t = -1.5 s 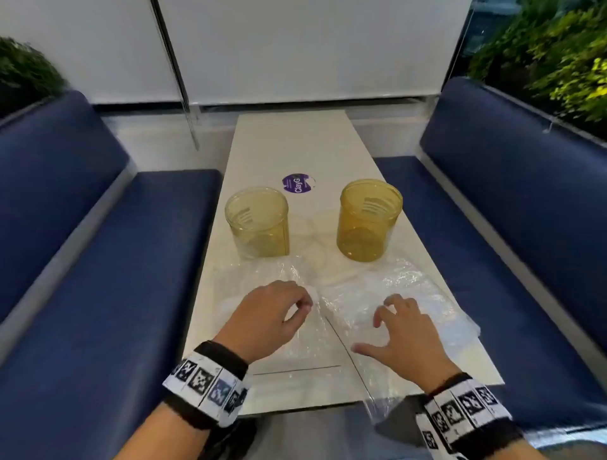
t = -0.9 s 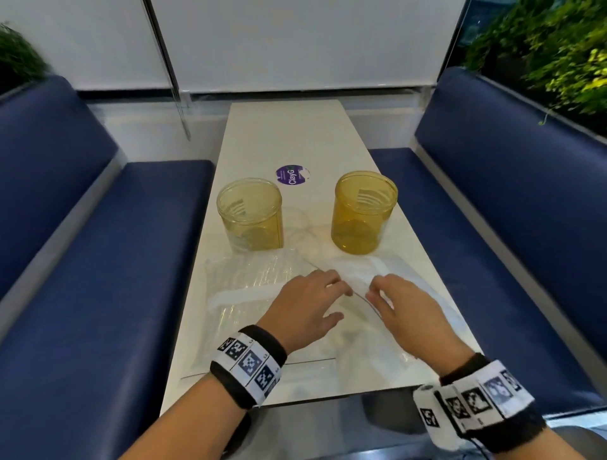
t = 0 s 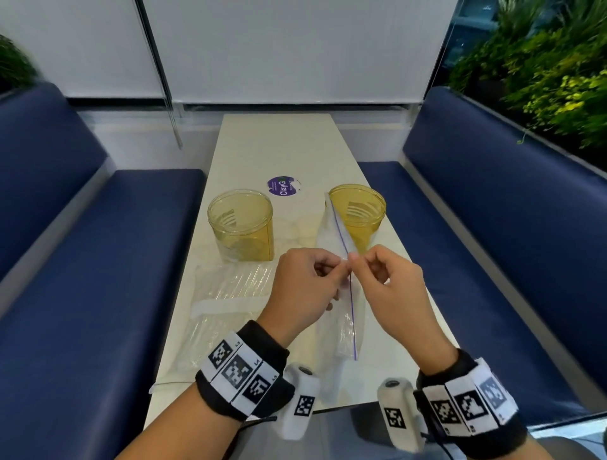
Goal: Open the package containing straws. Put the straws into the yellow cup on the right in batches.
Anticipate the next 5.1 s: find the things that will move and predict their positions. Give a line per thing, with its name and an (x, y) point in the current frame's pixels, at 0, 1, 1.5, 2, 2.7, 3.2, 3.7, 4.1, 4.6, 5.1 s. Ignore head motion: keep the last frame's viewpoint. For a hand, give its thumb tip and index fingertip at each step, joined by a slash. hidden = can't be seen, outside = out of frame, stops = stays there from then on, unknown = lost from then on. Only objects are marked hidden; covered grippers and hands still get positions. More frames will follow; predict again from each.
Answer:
clear zip bag: (340, 294) (344, 305) (335, 289) (345, 295) (354, 295) (353, 307) (344, 312) (351, 321) (351, 312) (345, 336)
bunch of wrapped straws: hidden hidden hidden hidden hidden hidden hidden (332, 252) (320, 250) (340, 188)
left hand: (349, 260)/(350, 274) (347, 260)/(353, 274) (337, 264)/(329, 273) (329, 255)/(340, 253) (303, 264)/(316, 225) (320, 272)/(335, 224) (331, 272)/(328, 225) (378, 262)/(341, 224) (338, 238)/(339, 238) (362, 271)/(340, 246)
right hand: (353, 254)/(357, 276) (352, 262)/(356, 282) (355, 259)/(367, 280) (379, 254)/(361, 245) (418, 261)/(416, 251) (324, 252)/(333, 231) (332, 238)/(344, 241) (308, 206)/(322, 210) (287, 238)/(306, 226) (313, 122)/(321, 152)

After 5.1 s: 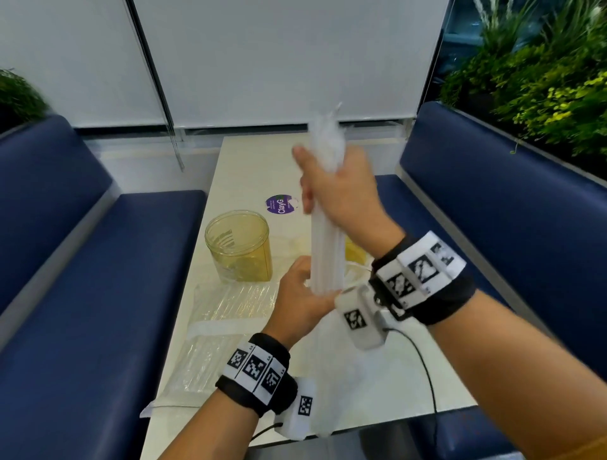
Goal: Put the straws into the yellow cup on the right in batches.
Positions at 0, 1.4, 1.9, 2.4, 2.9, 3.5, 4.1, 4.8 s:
clear zip bag: (341, 356) (348, 332) (343, 351) (345, 353) (345, 351) (352, 357) (342, 348) (357, 344)
bunch of wrapped straws: (327, 209) (349, 214) stops
bunch of wrapped straws: hidden hidden hidden hidden hidden (322, 291) (316, 265) (378, 149)
left hand: (354, 289)/(333, 264) (300, 283)/(313, 262) (321, 292)/(339, 262) (319, 297)/(346, 266) (343, 308)/(324, 263) (346, 288)/(335, 277) (339, 261)/(335, 251) (352, 290)/(345, 278)
right hand: (297, 149)/(306, 176) (355, 181)/(365, 165) (327, 303)/(319, 297) (328, 335)/(328, 305) (325, 321)/(330, 303) (283, 264)/(311, 254) (282, 253)/(301, 218) (372, 74)/(371, 113)

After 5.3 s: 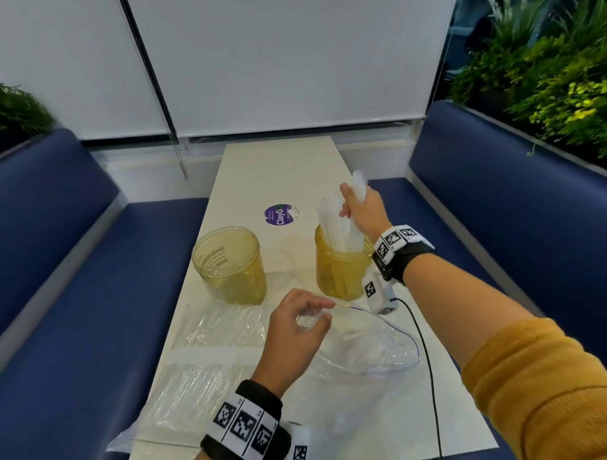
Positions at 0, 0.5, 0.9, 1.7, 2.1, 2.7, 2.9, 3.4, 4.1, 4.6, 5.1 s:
clear zip bag: (349, 379) (342, 379) (336, 383) (341, 390) (353, 395) (341, 377) (338, 372) (346, 363) (345, 361) (342, 365) (339, 369)
bunch of wrapped straws: hidden hidden hidden hidden (331, 323) (312, 289) (305, 283) (370, 162) (349, 236) hidden hidden
left hand: (329, 313)/(333, 305) (319, 313)/(330, 300) (320, 319)/(335, 287) (339, 333)/(336, 289) (358, 319)/(344, 317) (329, 296)/(332, 290) (320, 289)/(324, 292) (327, 315)/(332, 284) (317, 316)/(334, 285) (318, 315)/(335, 282) (317, 319)/(335, 278)
right hand: (344, 184)/(342, 211) (338, 201)/(347, 179) (336, 319)/(344, 333) (340, 315)/(358, 313) (319, 280)/(328, 285) (274, 277)/(302, 235) (282, 277)/(297, 293) (364, 100)/(351, 133) (336, 230)/(342, 236) (338, 213)/(348, 191) (340, 329)/(340, 321)

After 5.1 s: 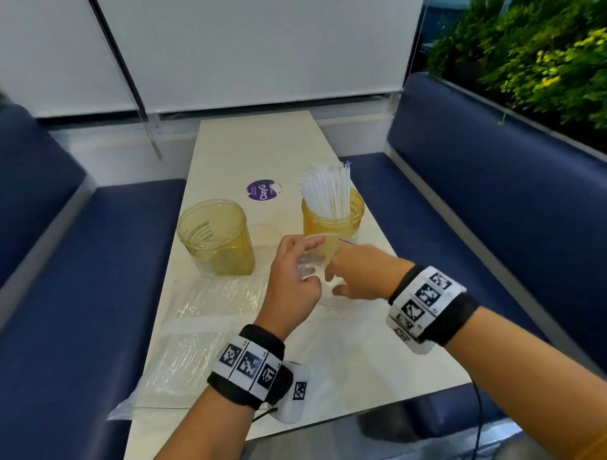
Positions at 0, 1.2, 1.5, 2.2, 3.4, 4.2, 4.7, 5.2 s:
clear zip bag: (332, 322) (344, 335) (340, 329) (338, 319) (337, 328) (342, 335) (343, 339) (333, 332)
bunch of wrapped straws: hidden (324, 258) (313, 251) (361, 113) hidden hidden hidden hidden
bunch of wrapped straws: hidden hidden hidden hidden hidden hidden (325, 261) (297, 246)
left hand: (308, 280)/(324, 240) (337, 254)/(335, 273) (327, 257)/(331, 260) (326, 262)/(322, 264) (316, 284)/(332, 242) (359, 304)/(335, 260) (335, 262)/(325, 278) (312, 255)/(313, 253)
right hand: (330, 289)/(330, 282) (291, 190)/(310, 219) (281, 225)/(292, 203) (361, 49)/(350, 99) (342, 294)/(339, 284) (328, 276)/(350, 271) (283, 195)/(306, 230) (270, 228)/(273, 262)

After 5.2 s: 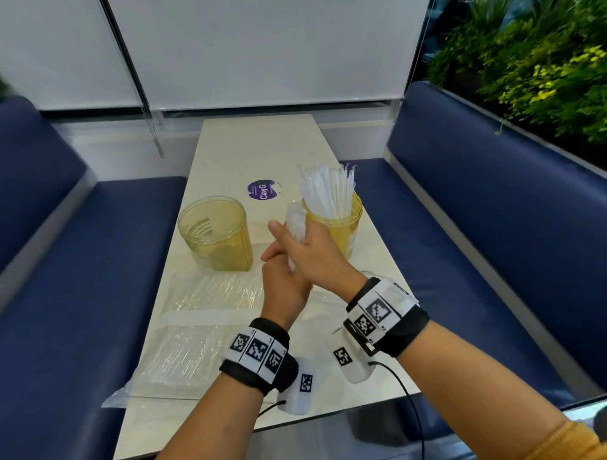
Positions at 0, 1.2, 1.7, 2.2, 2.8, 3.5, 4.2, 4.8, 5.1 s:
clear zip bag: (327, 327) (326, 308) (327, 312) (330, 317) (335, 326) (333, 332) (332, 337) (333, 308) (327, 304)
bunch of wrapped straws: (296, 242) (339, 202) hidden hidden hidden hidden hidden hidden hidden
bunch of wrapped straws: hidden hidden hidden hidden hidden (302, 271) (304, 218) (346, 170) (342, 199)
left hand: (309, 252)/(311, 250) (308, 260)/(311, 254) (310, 269)/(318, 242) (303, 284)/(318, 246) (350, 307)/(326, 260) (316, 262)/(317, 267) (326, 274)/(314, 273) (315, 261)/(310, 263) (309, 261)/(307, 259)
right hand: (270, 223)/(272, 256) (324, 182)/(335, 183) (313, 230)/(321, 242) (332, 304)/(343, 293) (313, 275)/(335, 267) (269, 231)/(275, 252) (279, 153)/(285, 190) (335, 125)/(337, 150) (330, 173)/(335, 180)

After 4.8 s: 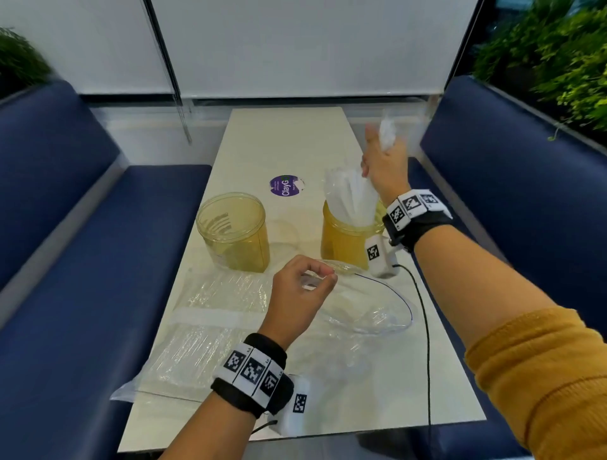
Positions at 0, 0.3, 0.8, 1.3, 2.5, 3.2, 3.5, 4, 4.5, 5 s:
clear zip bag: (349, 327) (343, 322) (348, 330) (346, 337) (363, 348) (351, 339) (343, 335) (355, 328) (345, 323) (344, 324)
bunch of wrapped straws: (376, 175) (368, 205) hidden hidden hidden hidden hidden hidden hidden hidden
bunch of wrapped straws: hidden hidden hidden hidden (356, 306) (329, 275) (311, 243) (422, 76) (364, 186) (358, 199)
left hand: (334, 274)/(329, 275) (328, 273)/(325, 270) (327, 282)/(331, 271) (341, 303)/(345, 255) (359, 328)/(354, 272) (347, 274)/(335, 280) (327, 261)/(325, 253) (345, 287)/(334, 272) (323, 283)/(317, 265) (322, 284)/(317, 267)
right hand: (368, 125)/(368, 153) (358, 176)/(362, 184) (361, 182)/(363, 179) (343, 302)/(344, 308) (368, 310)/(367, 297) (282, 237)/(297, 251) (276, 256)/(292, 244) (405, 30)/(404, 64) (344, 172)/(354, 177) (354, 171)/(356, 170)

